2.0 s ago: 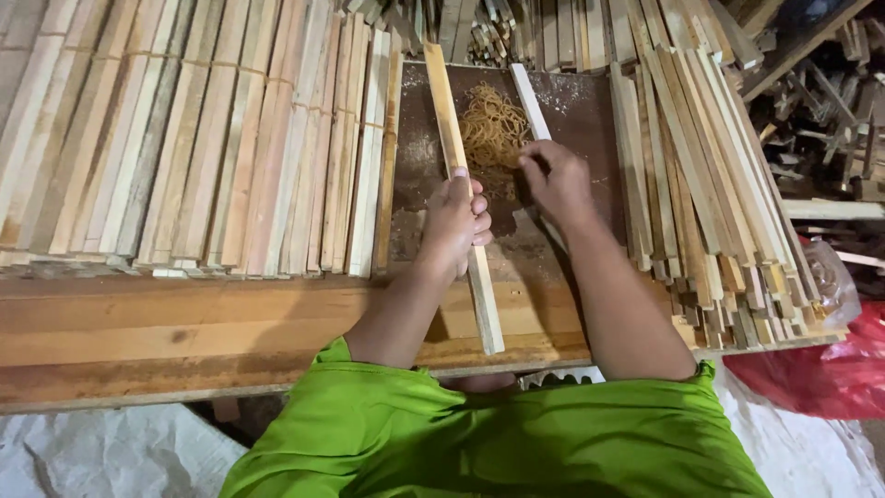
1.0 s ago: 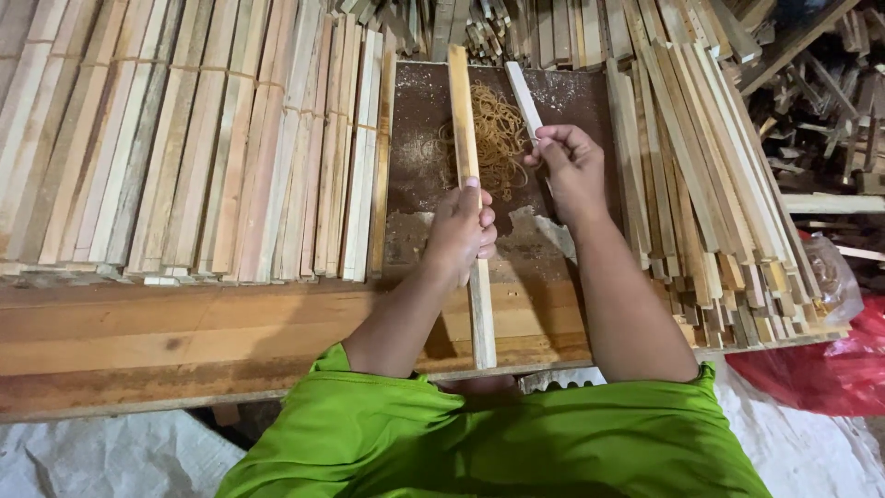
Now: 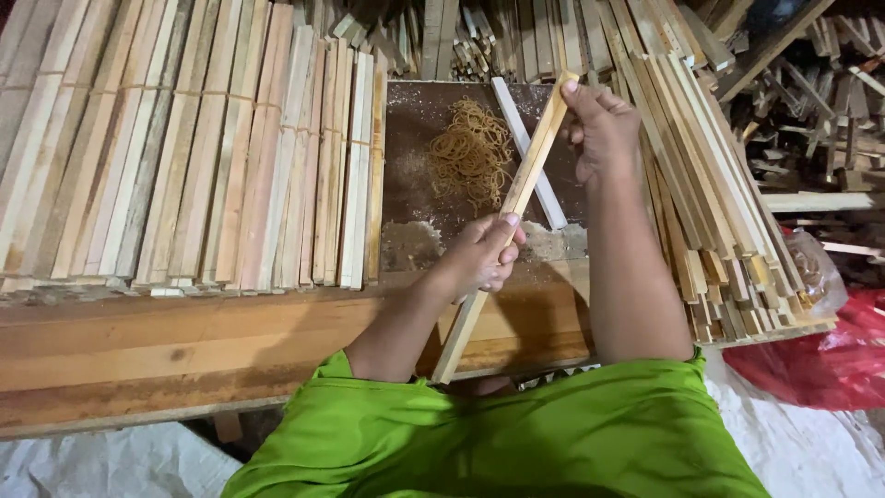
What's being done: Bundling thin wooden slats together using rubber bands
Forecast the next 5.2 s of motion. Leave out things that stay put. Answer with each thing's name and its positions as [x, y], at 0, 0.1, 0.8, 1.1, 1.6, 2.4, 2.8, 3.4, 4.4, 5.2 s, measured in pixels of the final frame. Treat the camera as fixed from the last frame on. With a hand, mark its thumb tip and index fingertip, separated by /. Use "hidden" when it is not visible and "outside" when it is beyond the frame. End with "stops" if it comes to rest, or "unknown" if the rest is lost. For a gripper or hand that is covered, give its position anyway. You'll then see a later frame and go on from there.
yellowish wooden slat bundle: [513, 212] [511, 212] [477, 197] [467, 190] [495, 195] [503, 192] [514, 178] [512, 162] [409, 141] [355, 156]
tan rubber band: [567, 83] [565, 81] [541, 78] [532, 77] [517, 76] [515, 138] [513, 149] [508, 167] [409, 127] [355, 135]
left hand: [511, 217]/[522, 246] [511, 216]/[520, 241] [474, 187]/[492, 208] [465, 182]/[488, 203] [496, 198]/[509, 224] [499, 195]/[513, 219] [505, 212]/[517, 226] [502, 208]/[509, 218] [428, 265]/[387, 224] [371, 271]/[340, 253]
right hand: [568, 88]/[569, 87] [559, 86]/[563, 88] [522, 106]/[538, 132] [562, 71]/[550, 75] [507, 36]/[513, 41] [543, 78]/[521, 86] [537, 109]/[519, 115] [505, 163]/[486, 169] [416, 122]/[426, 119] [369, 147]/[373, 129]

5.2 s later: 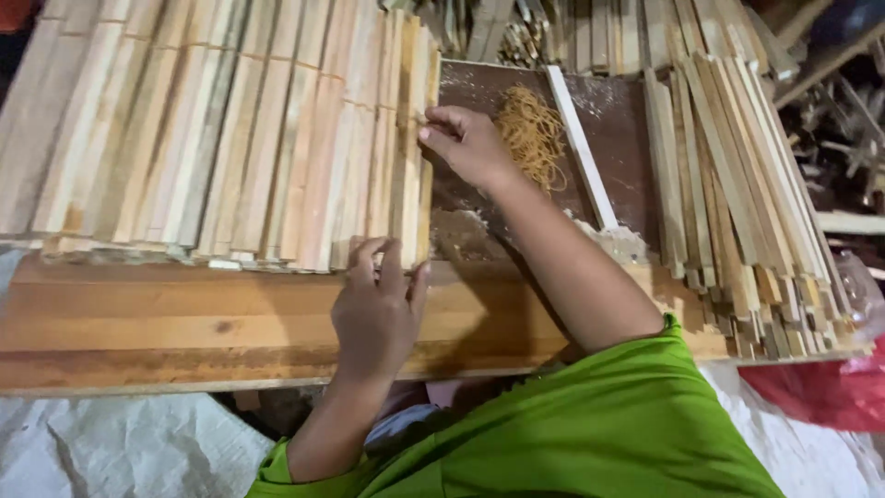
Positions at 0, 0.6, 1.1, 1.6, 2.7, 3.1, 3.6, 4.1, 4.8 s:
pale cream wooden slat bundle: hidden hidden hidden [552, 167] [576, 168] [563, 162] [559, 161] [561, 158] [537, 172]
left hand: [427, 263]/[397, 241] [582, 273]/[578, 237] [627, 274]/[629, 262] [564, 189]/[570, 192] [576, 185]/[583, 180] [569, 174]/[571, 162] [566, 177]/[572, 165] [563, 180]/[585, 186] [545, 152]/[562, 173]
right hand: [428, 133]/[432, 114] [703, 251]/[705, 250] [684, 266]/[687, 260] [611, 290]/[619, 286] [566, 290]/[579, 265] [541, 312]/[562, 267] [546, 309]/[564, 272] [545, 307]/[566, 267] [543, 363]/[558, 284]

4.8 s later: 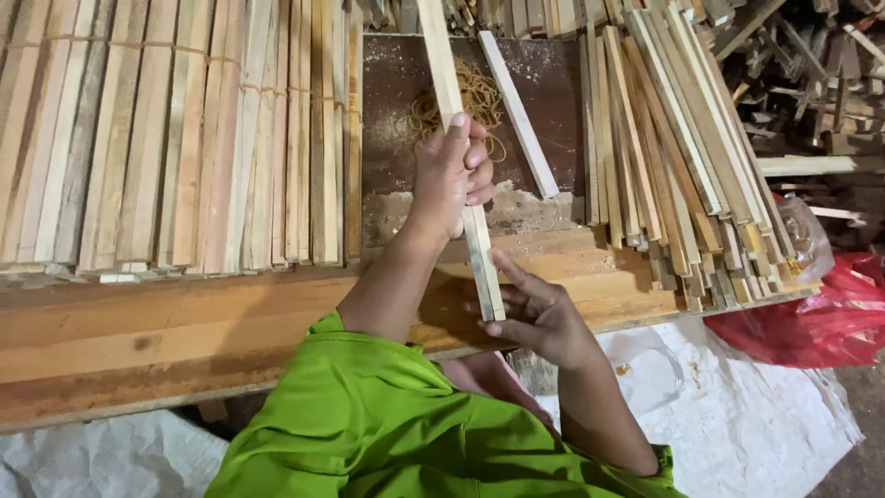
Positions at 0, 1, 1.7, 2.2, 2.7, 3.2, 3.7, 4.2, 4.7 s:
pale cream wooden slat bundle: [456, 138] [439, 128] [462, 140] [506, 150] [488, 143] [485, 143] [509, 166] [510, 159] [495, 152]
tan rubber band: hidden hidden [518, 138] hidden hidden hidden [539, 23] [538, 73] [503, 103]
left hand: [460, 116]/[484, 137] [434, 113]/[459, 131] [460, 125]/[479, 145] [509, 151]/[518, 180] [489, 136]/[508, 161] [489, 131]/[506, 160] [517, 154]/[525, 181] [515, 155]/[525, 177] [500, 144]/[514, 165]
right hand: [487, 336]/[494, 253] [513, 167]/[511, 160] [523, 133]/[518, 135] outside [531, 6]/[560, 56] outside outside outside/[523, 5] [517, 77]/[477, 86]

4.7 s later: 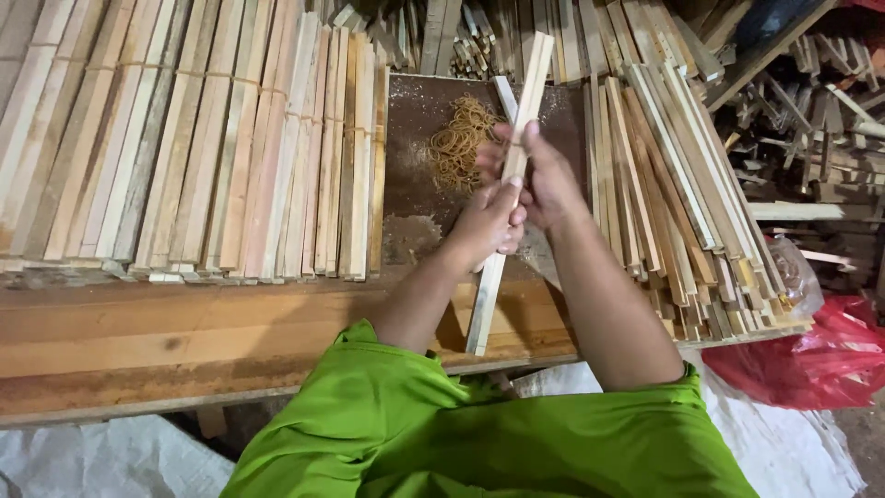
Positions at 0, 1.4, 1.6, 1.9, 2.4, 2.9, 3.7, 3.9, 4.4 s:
pale cream wooden slat bundle: [510, 187] [559, 136] [548, 123] [445, 105] [330, 146] stops
tan rubber band: [519, 144] [563, 130] [547, 121] [465, 121] [325, 119] stops
left hand: [515, 180]/[527, 198] [532, 199]/[540, 218] [526, 192]/[535, 209] [456, 254]/[416, 204] [336, 264]/[317, 250] [342, 278]/[327, 258] [361, 301]/[365, 285] [422, 304]/[426, 291] [576, 236]/[573, 226]
right hand: [534, 122]/[497, 128] [606, 124]/[564, 127] [558, 125]/[557, 125] [446, 91]/[453, 84] [332, 134]/[331, 127] [375, 116]/[380, 108] [580, 207]/[621, 217] [644, 199]/[657, 205] [611, 229]/[601, 222]

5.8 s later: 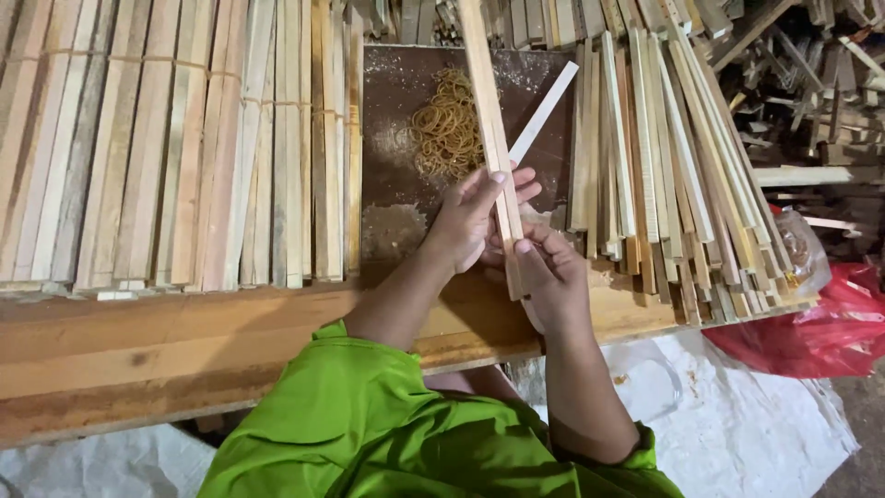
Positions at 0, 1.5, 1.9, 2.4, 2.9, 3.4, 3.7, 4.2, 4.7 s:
pinkish wooden slat bundle: [495, 141] [450, 133] [427, 124] [422, 126] [415, 118] [432, 115] [482, 127] [486, 220] [493, 232]
short white stick: [538, 120] [545, 123] [594, 140] stops
tan rubber band: hidden hidden hidden hidden hidden [495, 140] [518, 122] [568, 84] [569, 105]
left hand: [505, 172]/[514, 160] [448, 146]/[476, 152] [427, 130]/[455, 133] [424, 132]/[449, 141] [429, 129]/[442, 136] [442, 141]/[454, 143] [480, 164]/[490, 166] [487, 250]/[491, 252] [490, 253]/[500, 265]
right hand: [517, 238]/[507, 224] [504, 178]/[504, 172] [492, 290]/[479, 246] [482, 270]/[470, 215] [460, 195]/[461, 188] [492, 145]/[502, 144] [539, 102]/[535, 95] [573, 89]/[566, 88] [570, 97]/[566, 89]

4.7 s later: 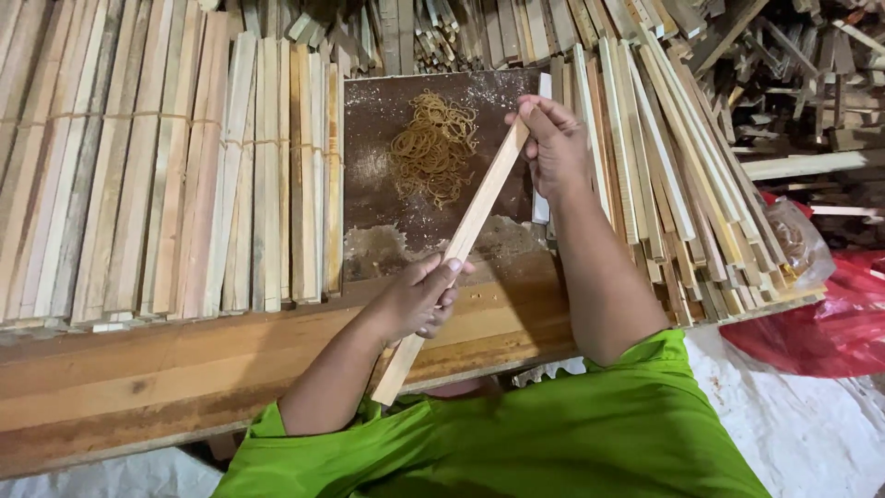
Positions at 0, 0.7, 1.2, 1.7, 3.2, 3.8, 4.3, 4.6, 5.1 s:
pinkish wooden slat bundle: [462, 242] [418, 203] [433, 215] [429, 224] [407, 195] [340, 137] [217, 163] [210, 158] [229, 156]
tan rubber band: [526, 113] [481, 92] [447, 76] hidden [405, 197] [340, 140] [211, 134] [205, 132] [229, 129]
left hand: [455, 262]/[472, 274] [421, 231]/[438, 253] [436, 239]/[444, 260] [435, 238]/[449, 250] [420, 220]/[431, 235] [386, 292]/[342, 251] [230, 292]/[245, 284] [258, 302]/[233, 281] [451, 271]/[448, 244]
right hand: [525, 106]/[521, 99] [503, 96]/[484, 104] [439, 36]/[443, 49] [437, 122]/[418, 143] [398, 204]/[393, 196] [353, 145]/[374, 120] [238, 143]/[242, 126] [238, 144]/[242, 114] [584, 194]/[605, 180]

